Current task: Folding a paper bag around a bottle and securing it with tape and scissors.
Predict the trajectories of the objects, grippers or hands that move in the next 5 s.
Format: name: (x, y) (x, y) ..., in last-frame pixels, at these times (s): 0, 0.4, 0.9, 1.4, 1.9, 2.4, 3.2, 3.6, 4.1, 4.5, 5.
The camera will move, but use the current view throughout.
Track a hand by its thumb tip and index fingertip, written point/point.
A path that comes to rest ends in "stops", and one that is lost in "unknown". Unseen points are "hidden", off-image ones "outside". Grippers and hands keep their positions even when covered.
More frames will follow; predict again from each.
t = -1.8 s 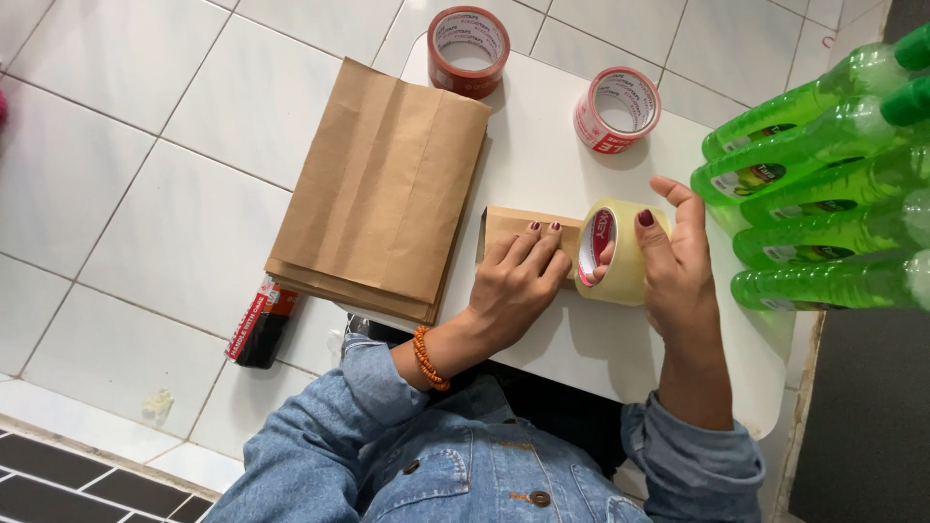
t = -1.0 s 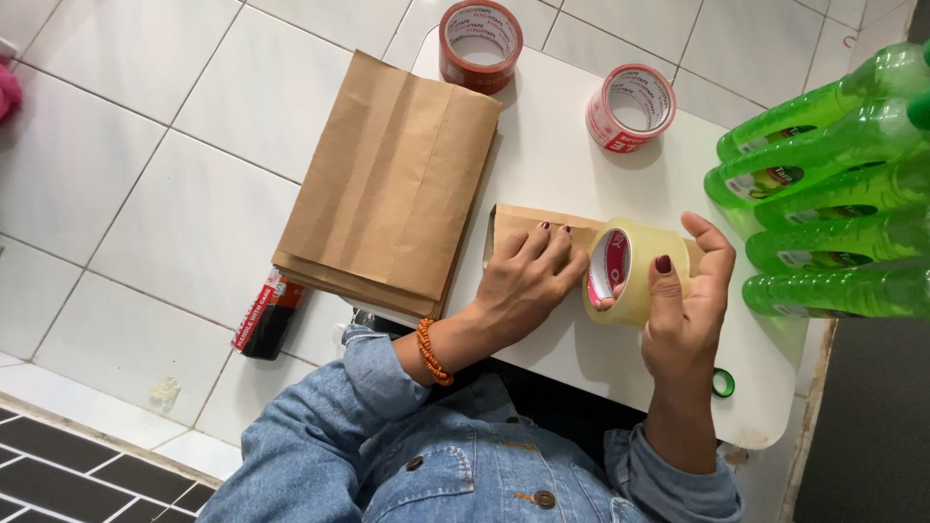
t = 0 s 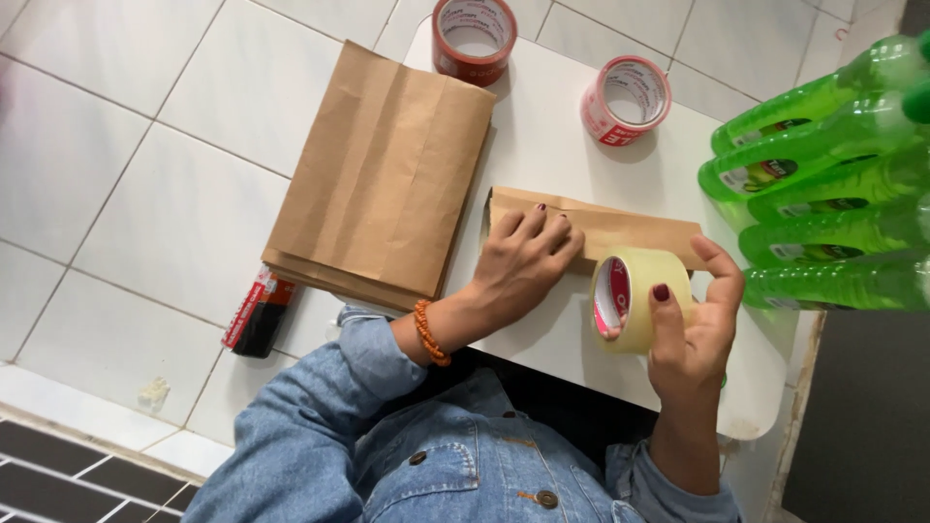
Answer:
clear yellowish tape roll: (639, 301) (695, 346) (657, 347) (637, 359) (626, 361) (617, 369) (610, 357) (611, 354) stops
bottle wrapped in brown paper bag: (593, 237) (598, 243) (602, 254) (599, 259) (598, 260) (598, 257) (595, 261) stops
left hand: (567, 243)/(570, 237) (579, 269)/(573, 244) (611, 294)/(595, 286) (581, 310)/(579, 312) (588, 291)/(577, 289) (594, 264)/(584, 266) (597, 257)/(584, 258) (592, 255)/(578, 256) (586, 257)/(577, 253) (586, 259)/(577, 245) (603, 260)/(585, 246)
right hand: (662, 289)/(698, 240) (783, 374)/(783, 315) (715, 383)/(722, 337) (668, 400)/(691, 351) (649, 405)/(677, 361) (632, 397)/(663, 363) (618, 386)/(652, 354) (619, 378)/(651, 348) (616, 373)/(646, 344) stops

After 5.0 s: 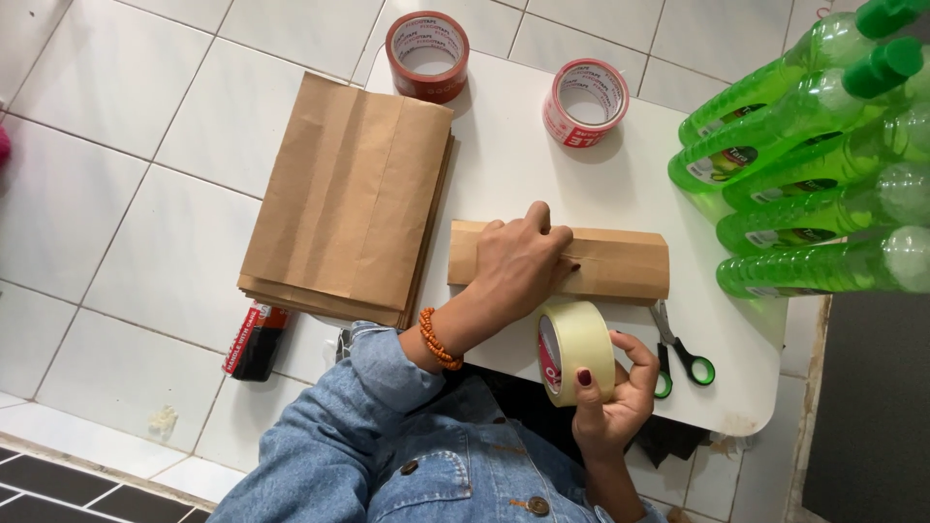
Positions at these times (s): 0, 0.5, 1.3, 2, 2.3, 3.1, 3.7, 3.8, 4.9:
clear yellowish tape roll: (575, 353) (576, 353) (582, 348) (580, 342) (574, 342) (569, 339) (566, 328) (572, 330) (570, 316)
bottle wrapped in brown paper bag: (559, 261) (559, 262) (559, 260) (557, 254) (557, 252) (557, 252) (557, 246) stops
left hand: (573, 261)/(553, 249) (592, 280)/(546, 252) (530, 266)/(541, 271) (532, 260)/(543, 267) (532, 259)/(542, 265) (530, 264)/(541, 265) (537, 259)/(556, 240) (538, 260)/(556, 242) (521, 268)/(577, 206)
right hand: (583, 372)/(616, 342) (583, 370)/(615, 342) (597, 362)/(628, 334) (592, 359)/(623, 329) (580, 357)/(614, 328) (576, 349)/(608, 322) (574, 343)/(606, 314) (578, 346)/(615, 314) (591, 343)/(583, 328)

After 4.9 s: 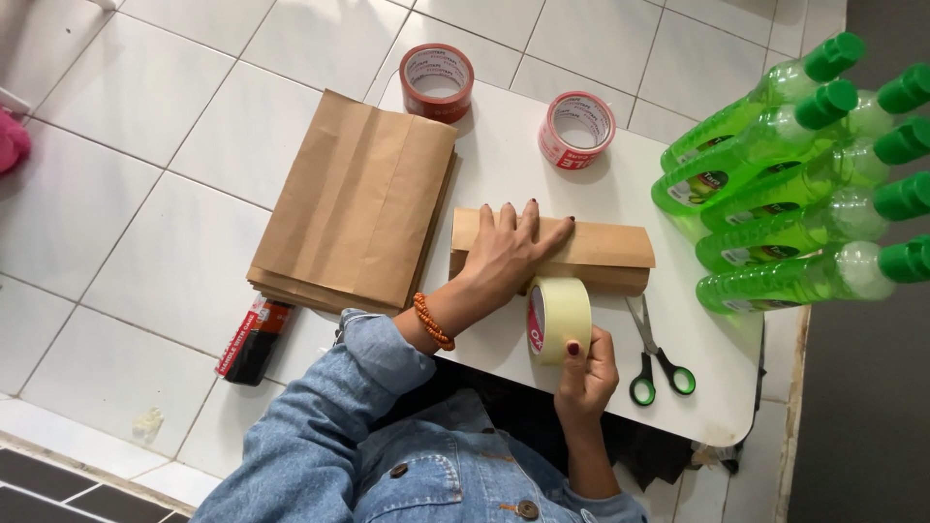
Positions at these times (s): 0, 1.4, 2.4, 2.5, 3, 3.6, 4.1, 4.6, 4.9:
clear yellowish tape roll: (559, 320) (558, 319) (563, 335) (569, 340) (609, 330) (592, 320) (557, 337) (538, 338) (527, 327)
bottle wrapped in brown paper bag: (552, 253) (554, 256) (552, 261) (553, 263) (557, 258) (545, 278) (545, 289) (550, 265) (557, 259)
left hand: (514, 277)/(568, 219) (472, 281)/(518, 194) (542, 272)/(574, 236) (508, 296)/(557, 238) (513, 268)/(554, 233) (511, 288)/(538, 255) (493, 339)/(525, 253) (494, 267)/(537, 226) (493, 259)/(514, 206)
right hand: (579, 344)/(572, 332) (587, 322)/(571, 302) (562, 377)/(565, 352) (570, 380)/(559, 363) (647, 354)/(610, 359) (616, 348)/(596, 328) (564, 353)/(548, 342) (543, 373)/(542, 369) (523, 365)/(522, 337)

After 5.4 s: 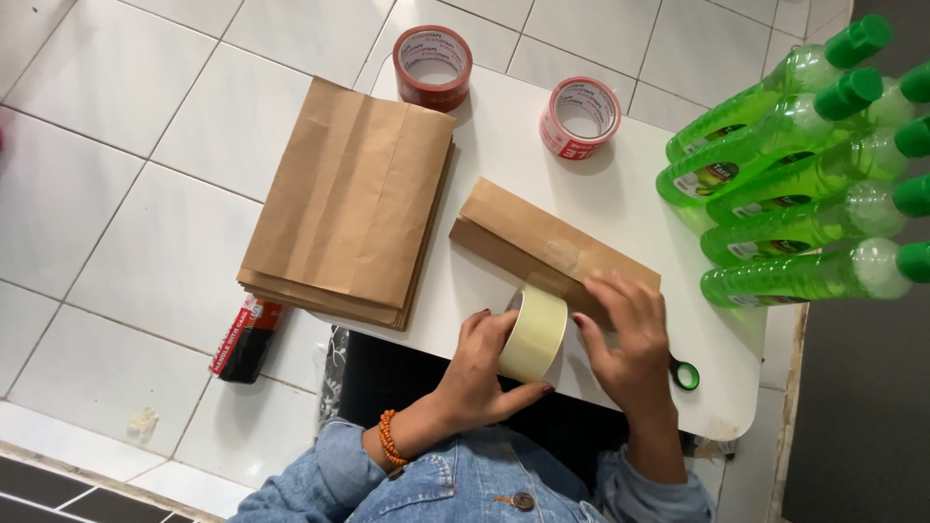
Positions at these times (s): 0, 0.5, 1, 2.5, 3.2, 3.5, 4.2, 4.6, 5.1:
clear yellowish tape roll: (533, 336) (527, 340) (527, 338) (528, 337) (527, 340) (526, 342) (526, 340) (527, 341) (515, 350)
green and black scissors: (673, 362) (673, 362) (673, 362) (667, 346) (689, 355) (661, 347) (548, 180) (560, 182) (553, 194)
left hand: (549, 386)/(524, 317) (539, 391)/(517, 337) (540, 390)/(516, 329) (544, 385)/(522, 336) (542, 388)/(522, 339) (540, 393)/(522, 336) (541, 389)/(522, 338) (523, 390)/(518, 352) (522, 387)/(507, 355)
right hand: (578, 313)/(589, 284) (572, 292)/(562, 268) (538, 273)/(567, 274) (674, 386)/(686, 385) (692, 403)/(673, 402) (699, 391)/(669, 396) (548, 223)/(547, 235) (555, 229)/(558, 240) (553, 231)/(559, 236)

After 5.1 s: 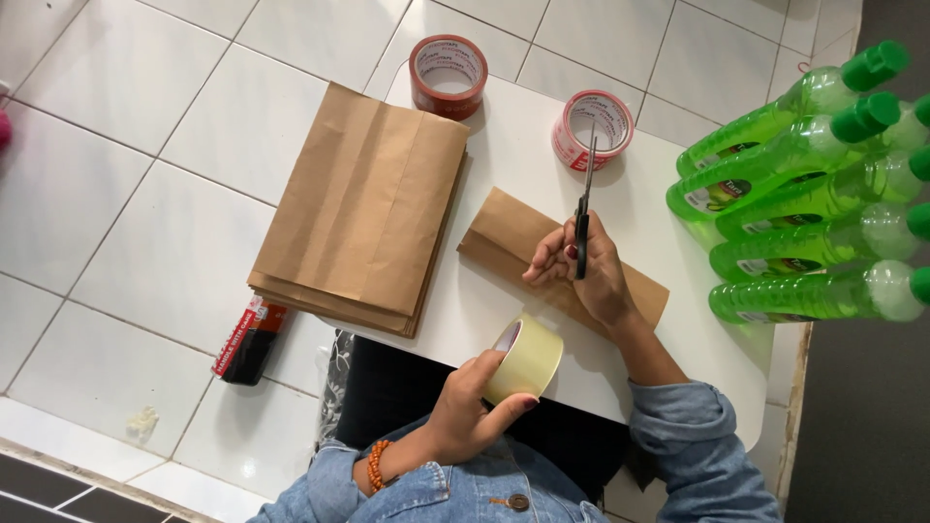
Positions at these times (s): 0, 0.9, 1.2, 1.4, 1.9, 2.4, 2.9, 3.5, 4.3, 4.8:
green and black scissors: (583, 212) (636, 368) (617, 363) (613, 361) (611, 350) (608, 347) (605, 344) (605, 344) (610, 345) (599, 354)
right hand: (565, 242)/(570, 247) (657, 405)/(659, 409) (632, 397)/(649, 403) (631, 393)/(645, 399) (632, 384)/(656, 385) (632, 379)/(652, 379) (635, 373)/(651, 379) (635, 370)/(655, 376) (637, 379)/(659, 381) (628, 393)/(639, 360)

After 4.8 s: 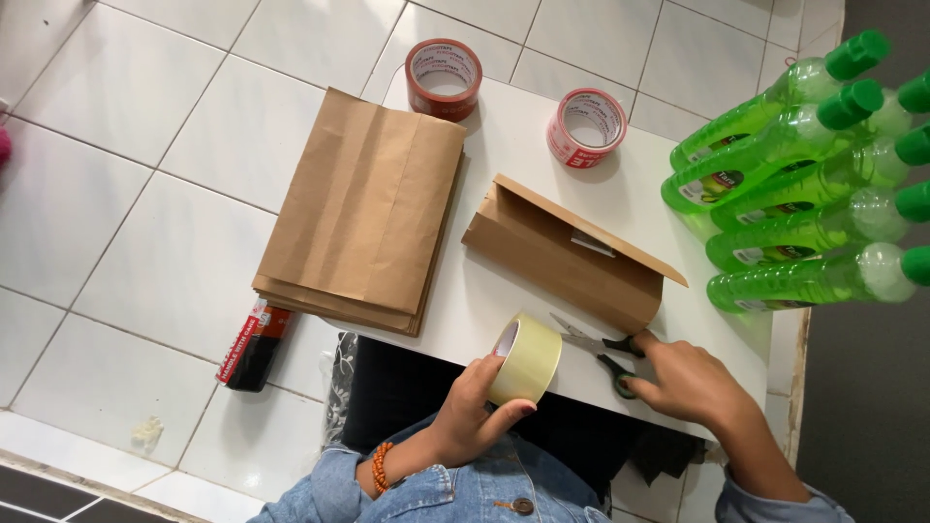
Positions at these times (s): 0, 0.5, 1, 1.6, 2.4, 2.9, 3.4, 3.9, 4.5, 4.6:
clear yellowish tape roll: (525, 360) (518, 376) (540, 388) (547, 389) (528, 97) (527, 98) (519, 113) stops
left hand: (530, 406)/(515, 359) (514, 426)/(514, 390) (531, 450)/(530, 416) (537, 453)/(531, 419) (522, 149)/(536, 118) (520, 138)/(526, 124) (508, 152)/(520, 133) (539, 229)/(582, 205) (558, 240)/(564, 231) (557, 245)/(564, 232)
right hand: (631, 383)/(640, 352) (638, 370)/(633, 348) (596, 410)/(570, 345) (602, 405)/(567, 339) (600, 398)/(558, 335) (584, 395)/(546, 339) (585, 399)/(548, 345) (635, 320)/(671, 303) (627, 302)/(656, 286) (630, 297)/(641, 278)

